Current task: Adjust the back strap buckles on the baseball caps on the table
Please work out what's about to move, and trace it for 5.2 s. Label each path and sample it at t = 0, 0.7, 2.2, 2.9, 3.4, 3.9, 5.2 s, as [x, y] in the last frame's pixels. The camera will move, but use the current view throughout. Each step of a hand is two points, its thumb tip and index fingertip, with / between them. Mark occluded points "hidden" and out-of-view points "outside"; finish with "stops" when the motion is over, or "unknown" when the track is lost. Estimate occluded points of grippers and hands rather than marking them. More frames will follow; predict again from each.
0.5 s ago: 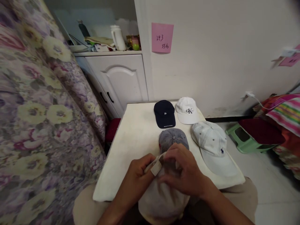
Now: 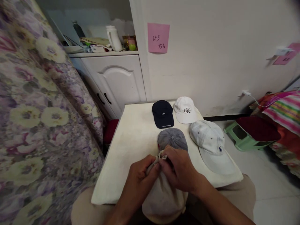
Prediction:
beige baseball cap: [164, 195] [162, 193] [153, 183] [140, 170] [143, 173] [140, 173] [137, 165]
left hand: [161, 164]/[158, 174] [156, 169]/[152, 176] [141, 160]/[139, 161] [121, 150]/[122, 140] [124, 155]/[131, 155] unknown
right hand: [161, 162]/[162, 164] [170, 149]/[166, 148] [175, 161]/[166, 158] [164, 159]/[157, 154] [160, 149]/[157, 146] [157, 155]/[153, 153] [150, 150]/[143, 154]

